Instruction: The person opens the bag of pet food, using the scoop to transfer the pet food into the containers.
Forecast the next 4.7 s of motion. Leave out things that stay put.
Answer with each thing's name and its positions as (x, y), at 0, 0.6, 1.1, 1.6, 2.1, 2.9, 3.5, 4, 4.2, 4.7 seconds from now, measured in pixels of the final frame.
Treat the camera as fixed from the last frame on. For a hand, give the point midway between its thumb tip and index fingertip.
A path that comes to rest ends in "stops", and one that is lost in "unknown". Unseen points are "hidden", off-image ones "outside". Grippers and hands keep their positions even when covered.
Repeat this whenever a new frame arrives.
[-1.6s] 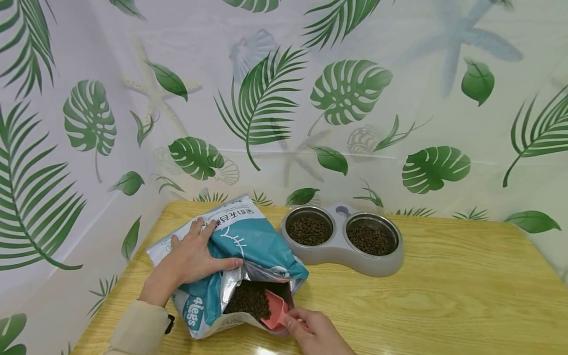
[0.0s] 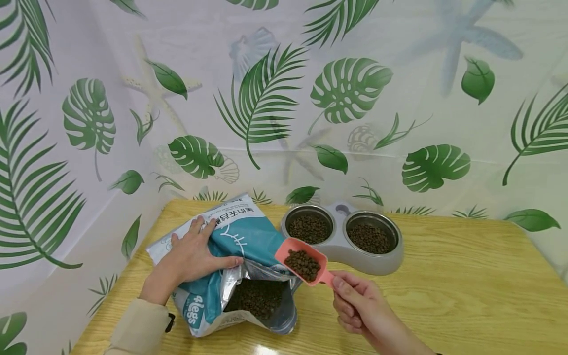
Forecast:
pink plastic scoop: (309, 266) (380, 236) (388, 234) (387, 233) (380, 236) (386, 232) (334, 270) (291, 312) (285, 320) (280, 315)
right hand: (334, 270) (390, 237) (396, 237) (395, 237) (387, 240) (392, 240) (364, 271) (322, 311) (313, 320) (297, 317)

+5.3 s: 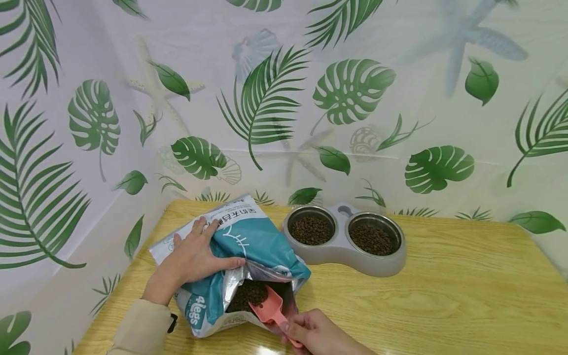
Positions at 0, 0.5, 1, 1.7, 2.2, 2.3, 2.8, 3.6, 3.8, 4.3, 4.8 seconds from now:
pink plastic scoop: (272, 311) (280, 312) (285, 303) (337, 252) (384, 240) (389, 238) (385, 236) (400, 235) (398, 235) (378, 237) (391, 236)
right hand: (292, 320) (307, 323) (318, 319) (359, 271) (391, 252) (395, 251) (398, 253) (408, 253) (406, 250) (392, 253) (399, 249)

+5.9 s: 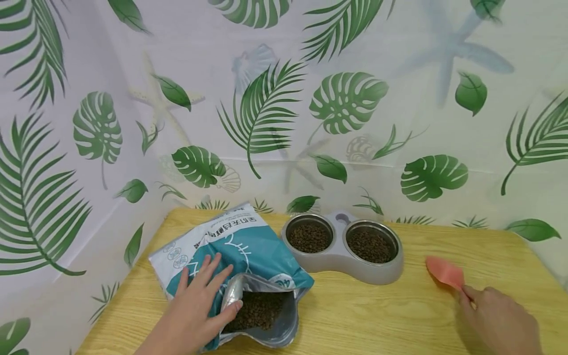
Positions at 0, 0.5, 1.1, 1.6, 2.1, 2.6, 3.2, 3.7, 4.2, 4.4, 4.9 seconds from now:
teal and white pet food bag: (233, 270) (232, 270) (232, 271) (229, 270) (224, 259) (203, 225) (204, 229) (205, 230) (206, 233) stops
left hand: (252, 272) (259, 301) (251, 309) (245, 337) unknown
right hand: (452, 284) (444, 307) (378, 282) (310, 273) (300, 234) (267, 170) (268, 179) (258, 183) (253, 191) (254, 189) (245, 192)

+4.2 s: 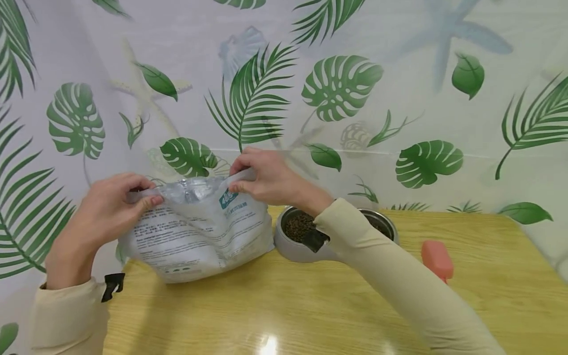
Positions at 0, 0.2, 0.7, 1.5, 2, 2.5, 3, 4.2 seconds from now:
left hand: (177, 198) (173, 199) (190, 188) (193, 190) (200, 199) (205, 202) (180, 207) (157, 236)
right hand: (246, 183) (247, 180) (238, 184) (229, 188) (230, 189) (223, 193) (241, 191) (265, 184)

